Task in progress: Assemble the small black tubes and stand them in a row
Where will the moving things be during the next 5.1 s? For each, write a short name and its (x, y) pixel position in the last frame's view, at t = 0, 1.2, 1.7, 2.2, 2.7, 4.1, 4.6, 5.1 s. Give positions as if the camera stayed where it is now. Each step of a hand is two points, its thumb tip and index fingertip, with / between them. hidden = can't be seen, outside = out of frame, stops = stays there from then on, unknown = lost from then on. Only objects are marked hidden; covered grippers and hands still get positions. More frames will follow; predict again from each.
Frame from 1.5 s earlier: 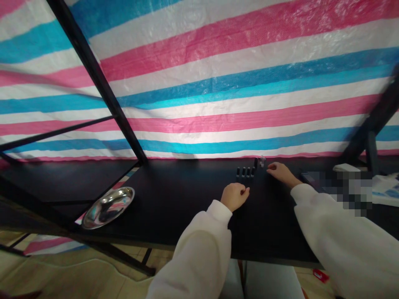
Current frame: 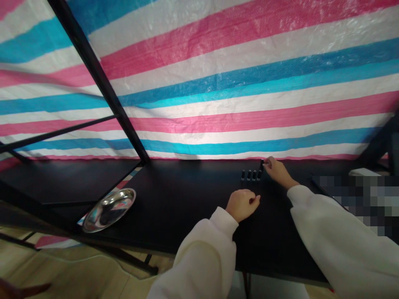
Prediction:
small black tube: (262, 165) (255, 170) (247, 186) (251, 185) (252, 186) (245, 187) (238, 185) (238, 174)
left hand: (259, 198)/(252, 207) (253, 187)/(249, 176) (247, 188)/(247, 185) (252, 185)/(251, 182) (255, 190)/(256, 185) (253, 190)/(252, 187) (241, 190)/(240, 189) (240, 180)/(239, 181)
right hand: (264, 165)/(264, 162) (258, 169)/(260, 169) (249, 187)/(249, 186) (260, 182)/(254, 180) (259, 181)/(255, 180) (264, 178)/(253, 172) (272, 176)/(267, 174) (273, 176)/(268, 173)

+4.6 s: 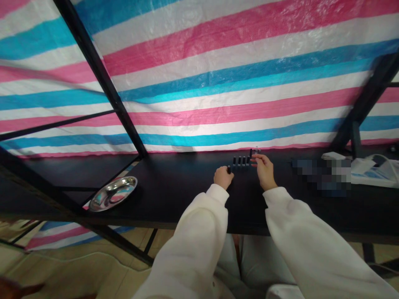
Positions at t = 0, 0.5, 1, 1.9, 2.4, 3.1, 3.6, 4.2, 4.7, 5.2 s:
small black tube: (229, 169) (229, 161) stops
small black tube: (251, 154) (251, 154) (251, 154) (251, 154) (251, 154) (251, 154) (251, 154) (250, 152) (251, 149) (249, 143)
left hand: (231, 174)/(231, 174) (232, 167)/(230, 168) (230, 167)/(229, 167) (226, 171)/(224, 170) (235, 173)/(232, 178) (239, 175)/(234, 183) (245, 181)/(240, 189) (247, 184)/(242, 191) (246, 181)/(240, 189) (242, 171)/(235, 181)
right hand: (257, 159)/(253, 158) (257, 159)/(254, 157) (257, 159)/(254, 157) (257, 159)/(253, 157) (257, 159)/(253, 158) (266, 158)/(267, 155) (255, 157)/(256, 153) (250, 155)/(251, 154) (251, 152)/(252, 154) (249, 147)/(248, 146)

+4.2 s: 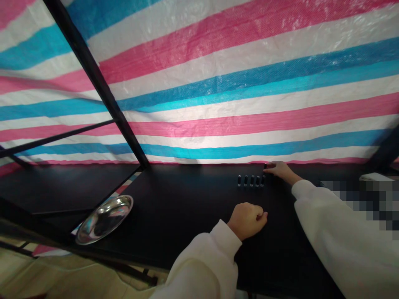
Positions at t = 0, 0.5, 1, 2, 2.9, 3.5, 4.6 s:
small black tube: (265, 168) (267, 166) (269, 165) (255, 194) (260, 194) (256, 191) (246, 194)
left hand: (265, 215)/(258, 224) (264, 212)/(256, 222) (258, 198)/(250, 210) (257, 193)/(256, 192) (261, 202)/(260, 188) (253, 192)/(253, 186) (254, 192)/(250, 188)
right hand: (264, 171)/(266, 168) (266, 167)/(267, 169) (267, 168)/(265, 164) (258, 197)/(247, 189) (266, 188)/(257, 181) (267, 194)/(254, 182) (258, 203)/(245, 188)

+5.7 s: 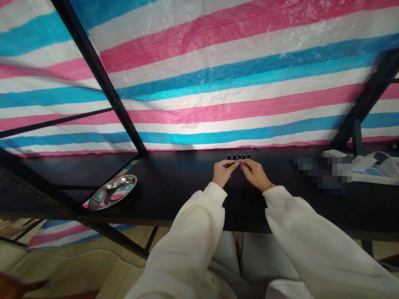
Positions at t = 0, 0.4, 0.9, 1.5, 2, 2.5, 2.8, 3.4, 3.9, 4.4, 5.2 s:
small black tube: (236, 164) (236, 163) (236, 165) (219, 160) (222, 158) stops
left hand: (239, 163)/(237, 162) (239, 164)/(237, 163) (240, 164)/(238, 164) (222, 165)/(221, 165) (226, 165)/(224, 164) (225, 167)/(221, 163) (222, 171)/(218, 174) (227, 164)/(222, 174) stops
right hand: (243, 166)/(238, 163) (243, 167)/(239, 166) (244, 168)/(239, 170) (254, 160)/(248, 160) (256, 160)/(249, 159) (255, 160)/(250, 158) (255, 160)/(249, 159) (254, 161)/(249, 161) stops

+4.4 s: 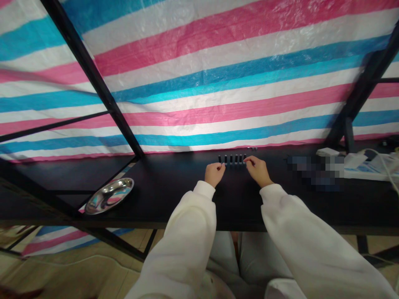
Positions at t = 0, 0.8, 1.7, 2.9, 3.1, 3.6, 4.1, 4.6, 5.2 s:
small black tube: (244, 159) (244, 159) (244, 159) (245, 158) (244, 158) (252, 149) (234, 162) stops
left hand: (224, 164)/(219, 174) (224, 164)/(219, 174) (225, 164)/(219, 174) (225, 164)/(219, 174) (224, 164)/(219, 174) (225, 164)/(219, 174) (228, 163)/(227, 159) (233, 165)/(232, 166) (230, 162)/(230, 162)
right hand: (249, 162)/(244, 162) (249, 162)/(244, 162) (248, 162)/(243, 162) (244, 161)/(245, 159) (244, 160)/(245, 161) (249, 152)/(248, 151) (237, 166)/(232, 162) (236, 168)/(231, 163) (239, 162)/(240, 167)

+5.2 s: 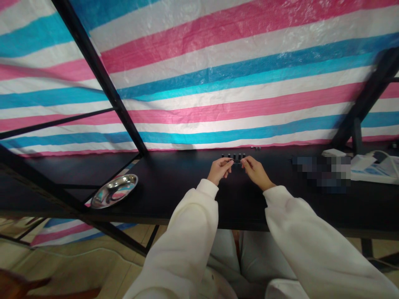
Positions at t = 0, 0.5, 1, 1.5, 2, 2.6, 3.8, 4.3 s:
left hand: (234, 161)/(234, 161) (234, 160)/(233, 163) (232, 161)/(231, 166) (231, 161)/(227, 168) (232, 159)/(230, 165) (234, 160)/(231, 163) (233, 160)/(231, 164) (230, 158)/(226, 161)
right hand: (243, 161)/(243, 166) (243, 161)/(244, 166) (242, 161)/(244, 167) (241, 162)/(243, 167) (243, 161)/(244, 166) (243, 160)/(244, 166) (236, 169)/(236, 171) (236, 169)/(237, 171)

